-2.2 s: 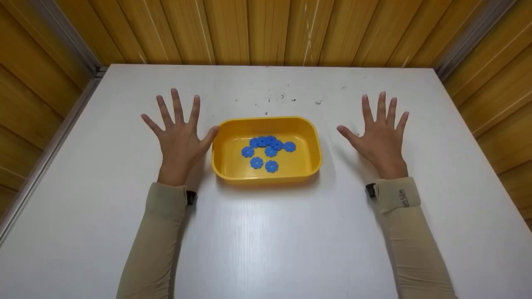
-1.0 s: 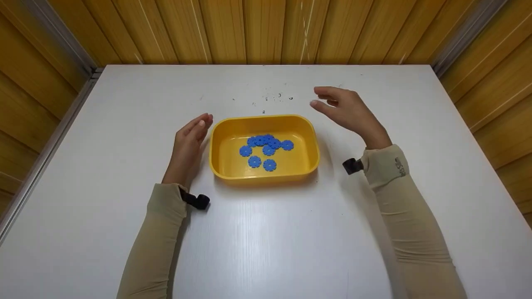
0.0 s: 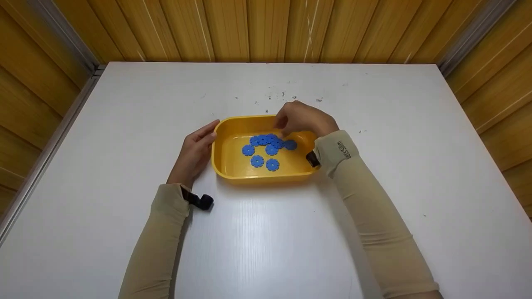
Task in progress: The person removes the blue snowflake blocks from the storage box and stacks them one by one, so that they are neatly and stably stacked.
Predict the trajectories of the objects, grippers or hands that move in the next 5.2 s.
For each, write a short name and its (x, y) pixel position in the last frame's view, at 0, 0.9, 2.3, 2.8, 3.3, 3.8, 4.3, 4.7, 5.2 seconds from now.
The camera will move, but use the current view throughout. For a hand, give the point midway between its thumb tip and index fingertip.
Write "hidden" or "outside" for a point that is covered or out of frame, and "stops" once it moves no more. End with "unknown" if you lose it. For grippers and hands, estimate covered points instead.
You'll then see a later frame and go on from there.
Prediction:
blue snowflake block: (278, 144) (275, 143) (281, 136) (289, 128) (307, 120) (331, 126) (341, 139) (344, 142) (344, 144)
right hand: (282, 136) (282, 146) (284, 135) (293, 127) (314, 119) (339, 125) (348, 137) (350, 142) (350, 142)

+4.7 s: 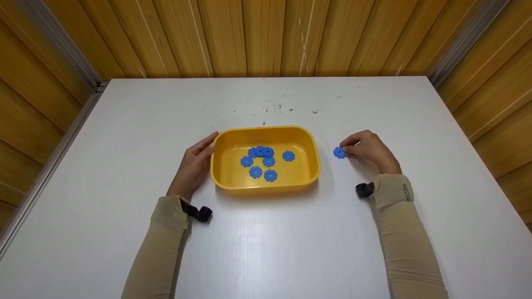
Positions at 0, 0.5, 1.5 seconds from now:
right hand: (346, 152) (346, 152) (332, 131)

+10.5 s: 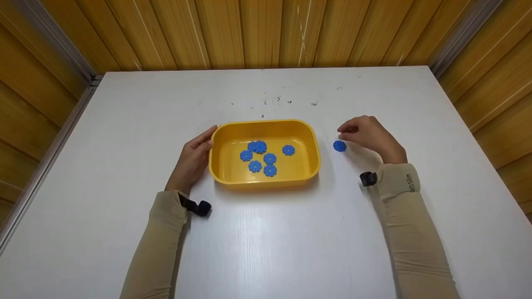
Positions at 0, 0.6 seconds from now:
right hand: (343, 137) (327, 128)

